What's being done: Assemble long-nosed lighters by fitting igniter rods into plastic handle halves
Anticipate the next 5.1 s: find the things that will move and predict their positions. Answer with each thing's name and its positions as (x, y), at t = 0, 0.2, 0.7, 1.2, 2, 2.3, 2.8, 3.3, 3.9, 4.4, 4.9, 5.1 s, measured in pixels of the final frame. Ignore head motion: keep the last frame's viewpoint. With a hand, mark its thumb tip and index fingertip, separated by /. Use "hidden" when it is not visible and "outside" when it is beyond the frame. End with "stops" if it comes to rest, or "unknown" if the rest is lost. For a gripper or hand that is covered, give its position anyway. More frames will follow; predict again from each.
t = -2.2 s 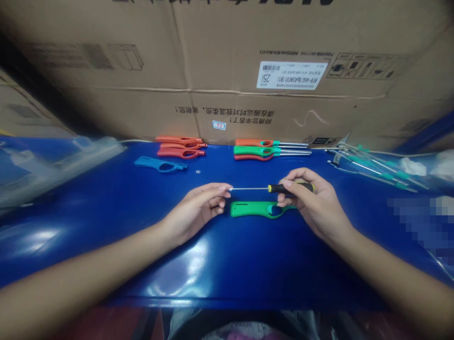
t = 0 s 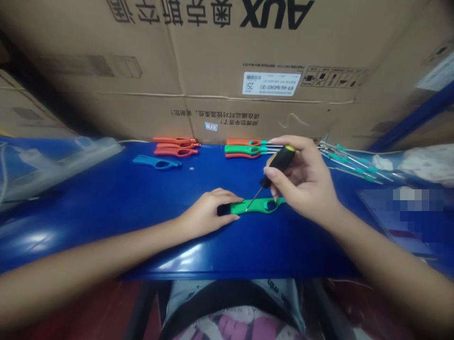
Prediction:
small silver screw: (247, 210) (254, 210) (252, 202) (253, 203) (252, 199) (252, 199) (251, 199) (252, 201) hidden hidden hidden hidden
left hand: (240, 217)/(247, 201) (255, 223)/(259, 206) (255, 213)/(260, 203) (253, 211)/(257, 211) (255, 220)/(262, 203) stops
right hand: (265, 171)/(270, 144) (261, 172)/(265, 148) (272, 176)/(282, 158) (274, 173)/(284, 150) (266, 186)/(280, 157) (267, 184)/(278, 158) (267, 185)/(279, 159) (261, 187)/(263, 152) (276, 176)/(260, 156) (262, 187)/(260, 166) (271, 180)/(260, 163) (264, 182)/(259, 164)

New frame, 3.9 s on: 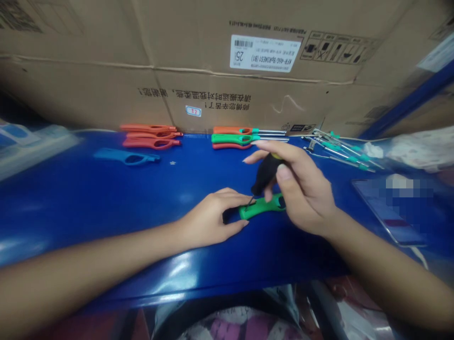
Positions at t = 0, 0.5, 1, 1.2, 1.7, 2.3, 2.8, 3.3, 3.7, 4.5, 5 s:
black and yellow screwdriver: (262, 180) (266, 184) (265, 183) (262, 181) (272, 192) (263, 186) (265, 185) (272, 191) (274, 196) (266, 185) (263, 191)
green long-nosed lighter: (265, 205) (265, 205) (265, 204) (265, 204) (263, 207) (264, 206) (265, 205) (265, 207) (252, 212) (264, 206) (265, 205)
right hand: (277, 173)/(257, 146) (260, 189)/(257, 160) (272, 179)/(257, 156) (262, 181)/(255, 158) (265, 196)/(266, 179) (282, 179)/(260, 155) (270, 180)/(260, 157) (266, 191)/(263, 174) (254, 204)/(252, 183) (256, 190)/(258, 167) (271, 193)/(254, 169)

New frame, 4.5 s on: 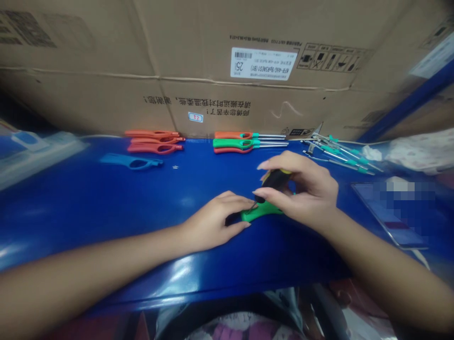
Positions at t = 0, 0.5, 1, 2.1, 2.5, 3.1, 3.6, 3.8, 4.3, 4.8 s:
black and yellow screwdriver: (267, 188) (264, 193) (262, 188) (263, 196) (263, 204) (265, 191) (264, 189) (262, 195) (333, 128) (308, 159)
green long-nosed lighter: (265, 209) (266, 208) (266, 209) (265, 210) (255, 215) (263, 210) (262, 211) (258, 213) (251, 175) (244, 156)
left hand: (250, 224)/(260, 210) (251, 224)/(260, 211) (251, 225)/(260, 212) (252, 224)/(260, 215) (252, 223)/(257, 220) (252, 225)/(259, 215) (252, 225)/(257, 215) (253, 224)/(256, 216) (227, 182)/(231, 170) (224, 161)/(223, 152)
right hand: (257, 193)/(258, 170) (271, 196)/(255, 173) (277, 192)/(250, 169) (264, 199)/(252, 186) (254, 214)/(252, 194) (265, 200)/(256, 167) (258, 199)/(253, 173) (253, 205)/(249, 182) (325, 134)/(335, 130) (312, 172)/(306, 168)

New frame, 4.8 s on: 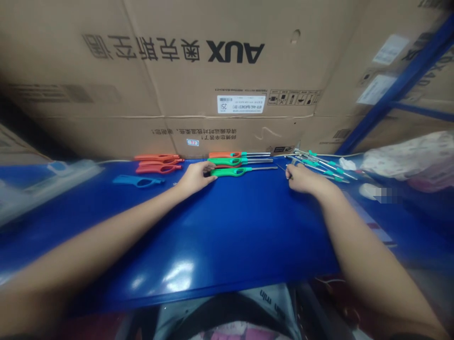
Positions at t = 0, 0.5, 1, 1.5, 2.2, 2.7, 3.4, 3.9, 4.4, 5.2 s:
blue plastic handle half: (138, 179) (138, 179) (141, 183) (140, 204) (222, 206) (224, 205) (227, 200) (232, 227) (230, 223) (231, 218)
blue plastic handle half: (138, 182) (138, 182) (141, 186) (140, 208) (222, 210) (225, 209) (227, 209) (226, 207) (225, 202) (230, 201)
left hand: (217, 177)/(216, 170) (211, 177)/(211, 170) (134, 189)/(144, 178) (135, 212)/(145, 204) (213, 216)/(220, 202) (212, 218)/(219, 201) (214, 215)/(219, 201) (214, 214)/(219, 204) (213, 211)/(219, 202) (219, 178)/(224, 173)
right hand: (293, 183)/(287, 180) (285, 181)/(283, 181) (268, 178)/(268, 177) (252, 189)/(247, 183) (239, 216)/(243, 210) (241, 218)/(247, 208) (243, 199)/(244, 201) (246, 211)/(252, 216) (246, 216)/(249, 211) (241, 211)/(244, 210)

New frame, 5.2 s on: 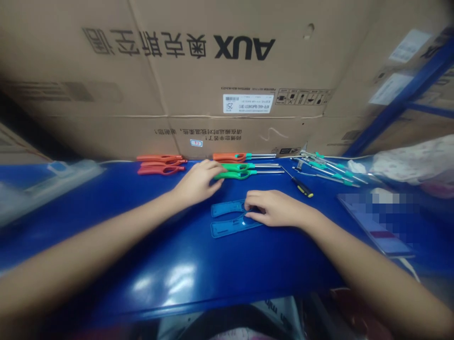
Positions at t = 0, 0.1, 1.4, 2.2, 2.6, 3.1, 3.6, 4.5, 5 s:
metal igniter rod with wires: hidden hidden hidden hidden hidden hidden hidden (258, 179) (250, 196)
left hand: (224, 181)/(229, 176) (227, 174)/(230, 169) (232, 167)/(232, 163) (229, 167)/(228, 163) (236, 180)/(236, 175) (235, 177)/(236, 172) (235, 225)/(241, 214) (216, 224)/(222, 214) (217, 222)/(224, 210)
right hand: (248, 216)/(250, 215) (248, 216)/(250, 215) (250, 216)/(252, 214) (250, 216)/(253, 214) (250, 216)/(252, 215) (252, 203)/(250, 198) (316, 178)/(318, 172) (260, 183)/(257, 182) (253, 197)/(248, 198)

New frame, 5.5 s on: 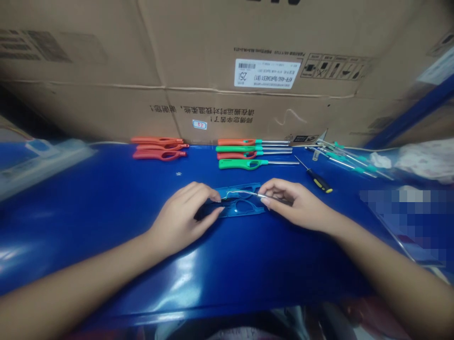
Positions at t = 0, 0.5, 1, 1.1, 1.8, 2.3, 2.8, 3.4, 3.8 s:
metal igniter rod with wires: (262, 196) (259, 202) (258, 208) (259, 206) (258, 206) (256, 211) (255, 214) (255, 214) (254, 210)
left hand: (220, 209)/(218, 204) (221, 213)/(229, 203) (221, 211)/(231, 205) (222, 215)/(233, 207) (224, 221)/(237, 214) (225, 219)/(235, 212) (225, 218)/(235, 212) (225, 216)/(234, 210) (226, 211)/(233, 205)
right hand: (262, 201)/(259, 198) (260, 205)/(257, 208) (260, 215)/(252, 208) (262, 212)/(252, 207) (264, 210)/(253, 209) (266, 213)/(255, 217) (268, 215)/(254, 220) stops

